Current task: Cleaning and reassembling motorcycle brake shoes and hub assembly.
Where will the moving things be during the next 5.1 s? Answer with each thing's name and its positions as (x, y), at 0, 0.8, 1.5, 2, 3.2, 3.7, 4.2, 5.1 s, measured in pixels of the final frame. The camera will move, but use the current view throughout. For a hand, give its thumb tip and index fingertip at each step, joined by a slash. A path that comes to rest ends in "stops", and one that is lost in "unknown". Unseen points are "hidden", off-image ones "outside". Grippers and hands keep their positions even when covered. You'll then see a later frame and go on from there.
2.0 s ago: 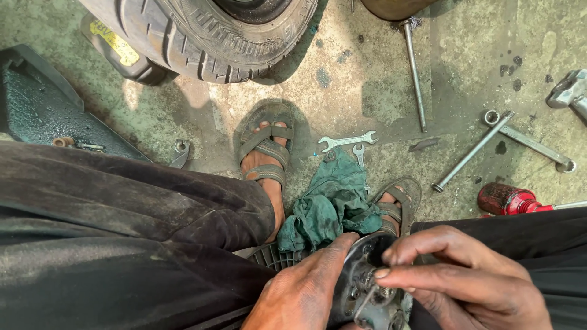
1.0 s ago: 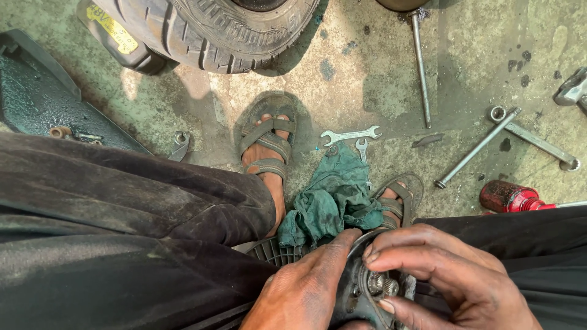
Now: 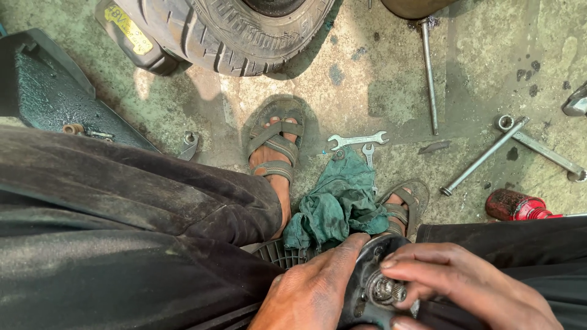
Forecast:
round black brake backing plate: (374, 284) (377, 287) (376, 288) (374, 288) (379, 294) (379, 296) (383, 301) (363, 300)
wire return spring: (370, 289) (368, 289) (369, 291) (367, 290) (386, 298) (390, 302) hidden hidden
left hand: (363, 296)/(351, 232) (357, 288)/(353, 232) (358, 287)/(355, 233) (354, 289)/(351, 232) (388, 317)/(367, 242) (376, 306)/(377, 242) (364, 311)/(373, 264) (380, 289)/(348, 281)
right hand: (411, 314)/(397, 274) (397, 314)/(387, 259) (380, 305)/(393, 262) (375, 314)/(382, 261) (429, 321)/(419, 301) (393, 329)/(389, 314) (358, 313)/(376, 299) (386, 324)/(376, 273)

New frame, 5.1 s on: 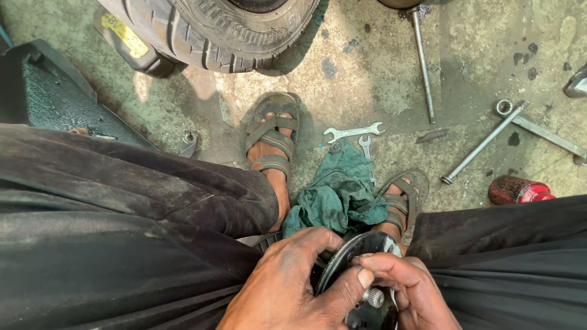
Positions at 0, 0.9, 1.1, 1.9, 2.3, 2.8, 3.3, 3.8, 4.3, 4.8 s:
round black brake backing plate: (360, 284) (372, 276) (382, 273) (374, 285) (366, 277) stops
small metal washer with pointer tab: (335, 148) (335, 148) (335, 148) (393, 131) (386, 294) (379, 297) (380, 293) (380, 292) (383, 295) (398, 282)
left hand: (371, 270)/(343, 266) (338, 267)/(333, 266) (342, 272)/(349, 265) (368, 271)/(351, 259) (365, 263)/(353, 252) (361, 262)/(348, 255) stops
right hand: (384, 308)/(374, 260) (408, 286)/(384, 242) (429, 161)/(416, 145) (412, 141)/(398, 132) (416, 312)/(401, 279) (387, 317)/(384, 281) (389, 316)/(387, 271) (383, 312)/(387, 269) (387, 320)/(386, 271) (401, 304)/(401, 261)

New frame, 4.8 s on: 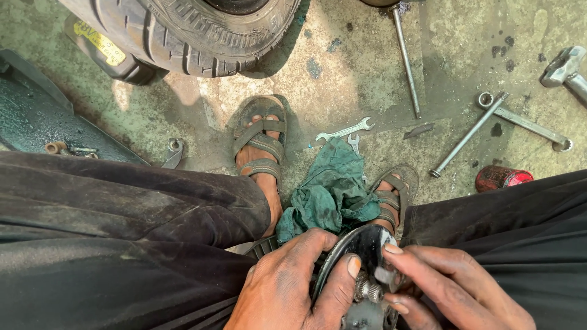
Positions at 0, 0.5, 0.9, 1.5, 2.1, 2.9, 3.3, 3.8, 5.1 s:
round black brake backing plate: (356, 277) (353, 277) (353, 277) (350, 277) (357, 276) (365, 275) (356, 270) (352, 257) (350, 262)
small metal washer with pointer tab: (388, 277) (394, 283) (399, 289) (390, 284) hidden hidden hidden hidden hidden
left hand: (350, 257)/(337, 256) (350, 257)/(336, 253) (351, 258)/(333, 249) (350, 259)/(333, 250) (359, 262)/(335, 250) (356, 257)/(335, 255) (354, 261)/(333, 256) (350, 249)/(328, 244) (354, 251)/(333, 248)
right hand: (392, 298)/(390, 256) (392, 296)/(383, 269) (416, 298)/(400, 265) (402, 286)/(390, 256) (354, 113)/(355, 101) (308, 88)/(299, 87) (452, 254)/(455, 258) (424, 281)/(409, 267) (385, 287)/(387, 255)

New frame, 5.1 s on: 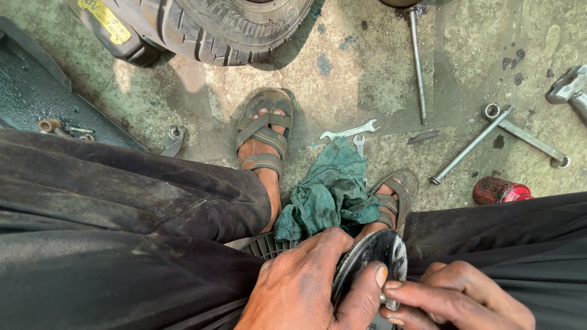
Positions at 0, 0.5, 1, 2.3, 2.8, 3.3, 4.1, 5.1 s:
small metal washer with pointer tab: hidden hidden (433, 304) (402, 309) (390, 306) (388, 308) (392, 308) (393, 309)
right hand: (396, 305)/(402, 273) (400, 310)/(405, 279) (455, 307)/(429, 270) (427, 306)/(417, 289) (412, 298)/(407, 282) (412, 299)/(411, 286) (413, 299)/(406, 289) (415, 307)/(403, 293)

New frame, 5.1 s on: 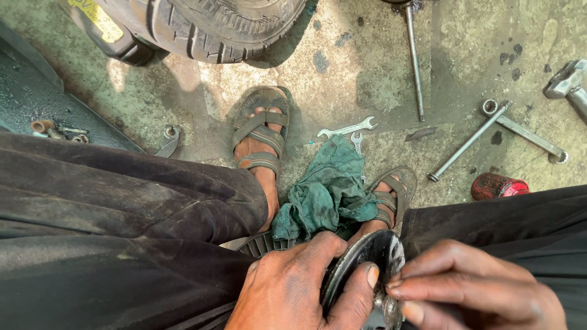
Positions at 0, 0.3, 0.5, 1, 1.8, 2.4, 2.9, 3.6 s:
round black brake backing plate: (363, 280) (363, 281) (361, 281) (361, 280) (363, 282) (368, 283) (375, 285) (373, 281)
small metal washer with pointer tab: (391, 307) (387, 306) (383, 304) (382, 303) (379, 306) (370, 300) (372, 302) (369, 295)
left hand: (366, 270)/(346, 265) (365, 272)/(344, 265) (362, 270)/(342, 266) (362, 269)/(342, 264) (359, 266)/(340, 265) (349, 255)/(342, 263) (345, 254)/(342, 263) (342, 250)/(338, 259)
right hand: (413, 304)/(400, 290) (413, 322)/(395, 285) (423, 324)/(393, 288) (409, 328)/(387, 290) (398, 321)/(376, 286) (419, 311)/(385, 291) outside/(378, 288) (372, 315)/(376, 272)

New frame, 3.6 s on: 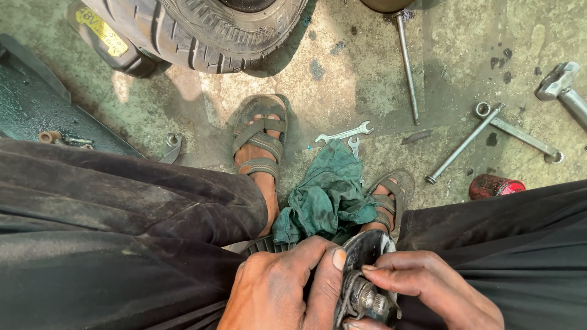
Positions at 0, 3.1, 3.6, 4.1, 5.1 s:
round black brake backing plate: (365, 280) hidden (355, 283) (364, 299) (413, 116)
metal brake lever arm: hidden hidden hidden (383, 310) (514, 169)
right hand: (366, 314)/(370, 273) (514, 148)/(474, 148) unknown

